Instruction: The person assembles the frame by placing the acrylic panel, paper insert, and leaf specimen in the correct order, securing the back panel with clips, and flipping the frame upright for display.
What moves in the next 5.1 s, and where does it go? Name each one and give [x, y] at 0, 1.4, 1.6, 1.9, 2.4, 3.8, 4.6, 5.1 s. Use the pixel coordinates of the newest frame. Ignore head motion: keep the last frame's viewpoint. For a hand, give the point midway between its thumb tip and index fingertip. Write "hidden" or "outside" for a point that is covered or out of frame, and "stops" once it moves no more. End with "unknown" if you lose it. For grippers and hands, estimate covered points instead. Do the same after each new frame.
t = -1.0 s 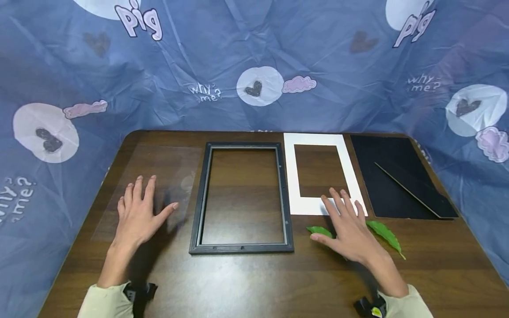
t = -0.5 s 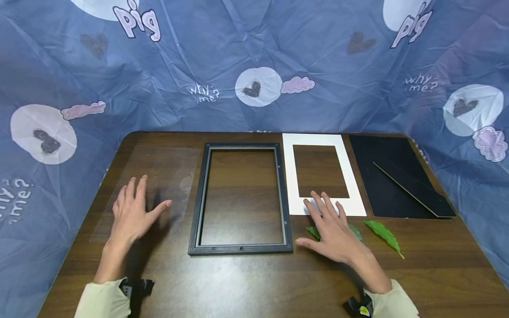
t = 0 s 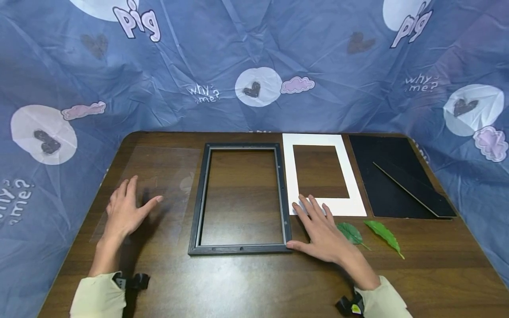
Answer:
clear acrylic panel: [148, 192] [150, 191] [150, 191] [149, 192] [148, 192] [147, 198] [139, 187] [142, 176]
left hand: [151, 184] [139, 194] [138, 195] [134, 199] [126, 199] [115, 199] [102, 187] [103, 179]

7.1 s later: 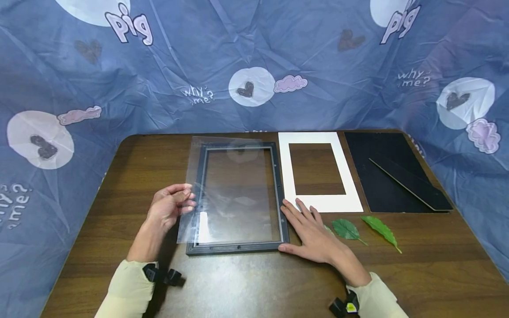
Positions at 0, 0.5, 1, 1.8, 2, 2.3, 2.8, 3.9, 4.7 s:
clear acrylic panel: [229, 187] [235, 190] [239, 191] stops
left hand: [191, 188] [201, 189] [206, 187] [205, 190] [204, 190] [205, 191] [206, 192] [205, 194] [194, 198]

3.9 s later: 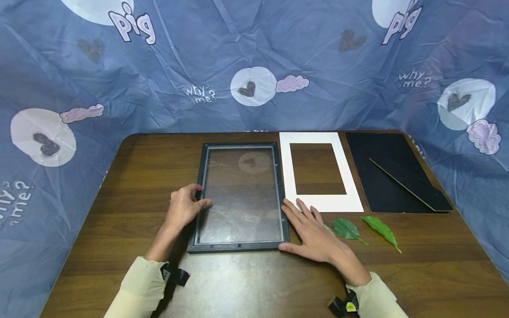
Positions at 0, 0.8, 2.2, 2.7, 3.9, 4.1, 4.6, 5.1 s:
left hand: [206, 193] [196, 197] [195, 216] stops

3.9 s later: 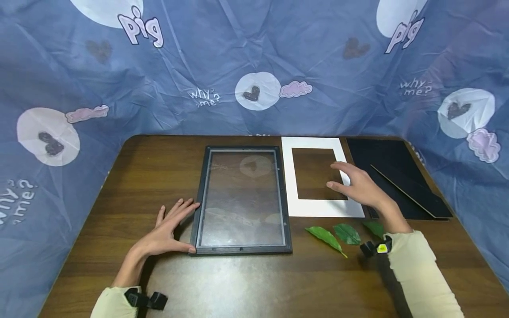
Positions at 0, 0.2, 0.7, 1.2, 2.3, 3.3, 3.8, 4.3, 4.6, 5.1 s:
right hand: [323, 174] [326, 165] [327, 152] [328, 152] [329, 153] [327, 148] [325, 147] stops

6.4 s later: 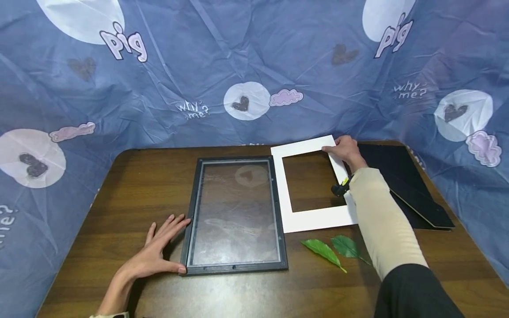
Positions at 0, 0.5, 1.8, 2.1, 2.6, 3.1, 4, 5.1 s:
white paper mat insert: [313, 181] [314, 180] [321, 178] [322, 176] [325, 170] [326, 163] [296, 178] [255, 195]
right hand: [322, 152] [325, 144] [339, 142] [342, 140] [348, 134] [353, 128] [323, 143] [282, 160]

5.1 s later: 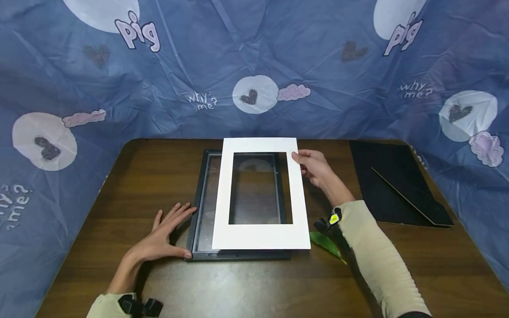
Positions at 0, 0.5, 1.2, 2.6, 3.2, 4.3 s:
white paper mat insert: [260, 188] [249, 193] [244, 196] [239, 197] stops
right hand: [287, 155] [276, 158] [271, 162] [265, 166] [264, 165] [265, 173]

